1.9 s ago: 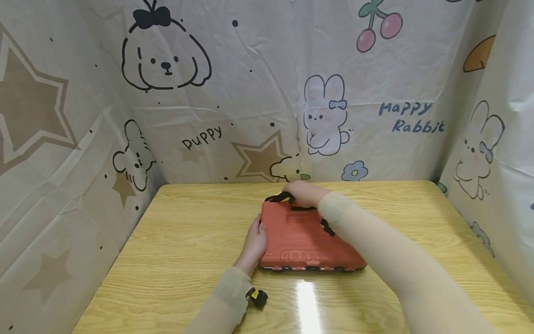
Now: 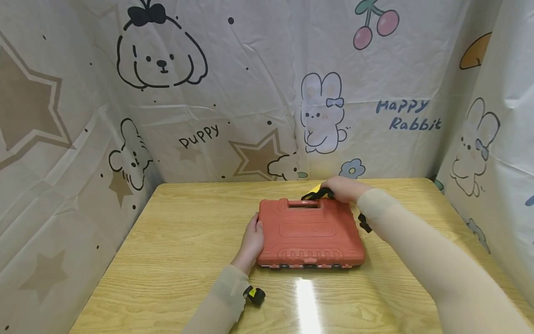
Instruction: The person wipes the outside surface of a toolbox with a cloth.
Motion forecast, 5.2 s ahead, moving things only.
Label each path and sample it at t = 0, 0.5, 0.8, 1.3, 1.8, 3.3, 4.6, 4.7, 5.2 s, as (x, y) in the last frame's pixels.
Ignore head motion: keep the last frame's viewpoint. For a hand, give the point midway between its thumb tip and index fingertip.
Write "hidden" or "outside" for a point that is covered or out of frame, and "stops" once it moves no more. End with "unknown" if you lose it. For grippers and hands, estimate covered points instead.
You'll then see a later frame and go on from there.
yellow cloth with black trim: (318, 192) (330, 190) (336, 190) (343, 192) (359, 203) (369, 226) (382, 256) (383, 259) (386, 268)
right hand: (319, 194) (327, 194) (333, 195) (337, 197) (345, 199) (351, 218) (359, 242) (360, 244) (363, 255)

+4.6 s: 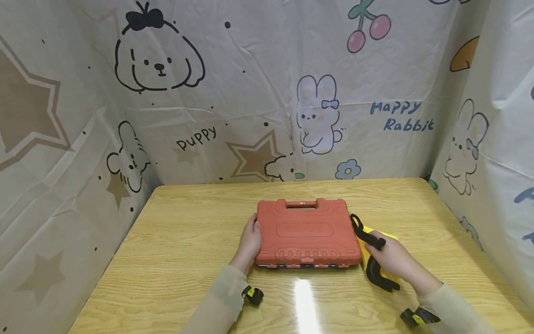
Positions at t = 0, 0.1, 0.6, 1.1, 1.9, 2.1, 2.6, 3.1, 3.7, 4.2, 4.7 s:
yellow cloth with black trim: (377, 254) (378, 257) (381, 266) (383, 276) (380, 291) (377, 293) (370, 299) (358, 301) (341, 303) (323, 304) (310, 304)
right hand: (355, 240) (356, 243) (359, 253) (361, 266) (355, 270) (352, 269) (346, 267) (336, 271) (319, 272) (302, 273) (287, 275)

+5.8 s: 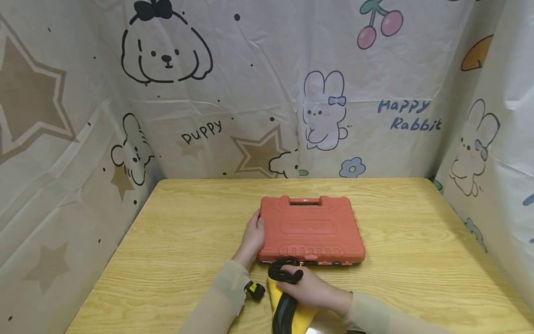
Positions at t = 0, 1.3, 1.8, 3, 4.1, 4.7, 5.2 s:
yellow cloth with black trim: (290, 301) (289, 301) (302, 298) (319, 252) (318, 247) (317, 240) (314, 240)
right hand: (268, 274) (270, 281) (287, 283) (318, 235) (318, 221) stops

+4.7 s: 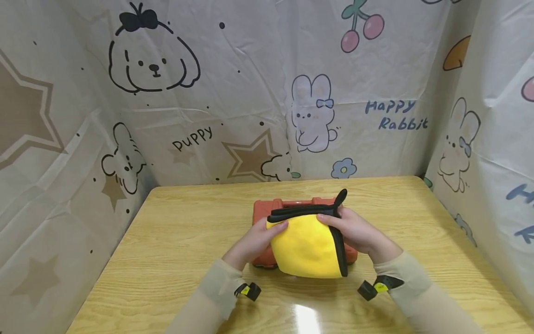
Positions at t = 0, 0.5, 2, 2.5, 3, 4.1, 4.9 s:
yellow cloth with black trim: (308, 241) (305, 242) (229, 204) (225, 206) (239, 211) (232, 212) (230, 222)
left hand: (286, 219) (286, 220) (211, 190) (213, 192) (235, 203) (246, 207) (247, 218)
right hand: (308, 216) (308, 219) (334, 203) stops

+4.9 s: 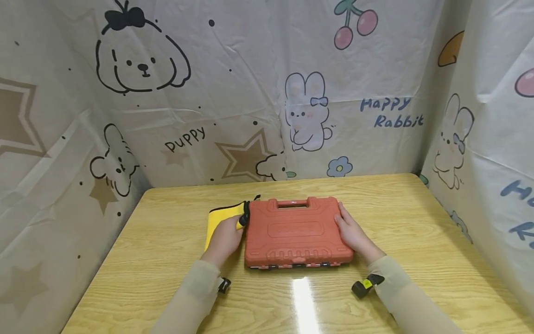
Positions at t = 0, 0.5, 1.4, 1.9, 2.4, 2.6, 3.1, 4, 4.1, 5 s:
yellow cloth with black trim: (224, 224) (222, 232) (218, 243) (217, 247) (217, 252) (217, 252) (216, 257) (220, 265) (221, 265) (219, 234)
left hand: (242, 219) (241, 228) (237, 243) (235, 252) (233, 259) (233, 261) (234, 268) (228, 257) (227, 252) (209, 217)

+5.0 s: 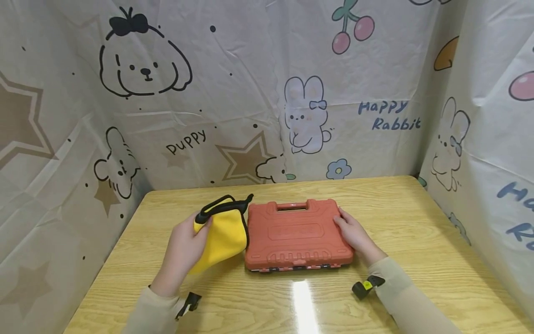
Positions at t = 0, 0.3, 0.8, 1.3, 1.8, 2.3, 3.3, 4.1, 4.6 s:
yellow cloth with black trim: (220, 235) (225, 228) (248, 225) (271, 225) (280, 233) (284, 238) (328, 231) (372, 216) (380, 216)
left hand: (210, 218) (213, 211) (233, 208) (255, 207) (264, 210) (268, 210) (266, 201) (284, 197) (289, 203)
right hand: (329, 208) (329, 202) (300, 204) (276, 204) (284, 208) (286, 213) (337, 208) (383, 206) (393, 207)

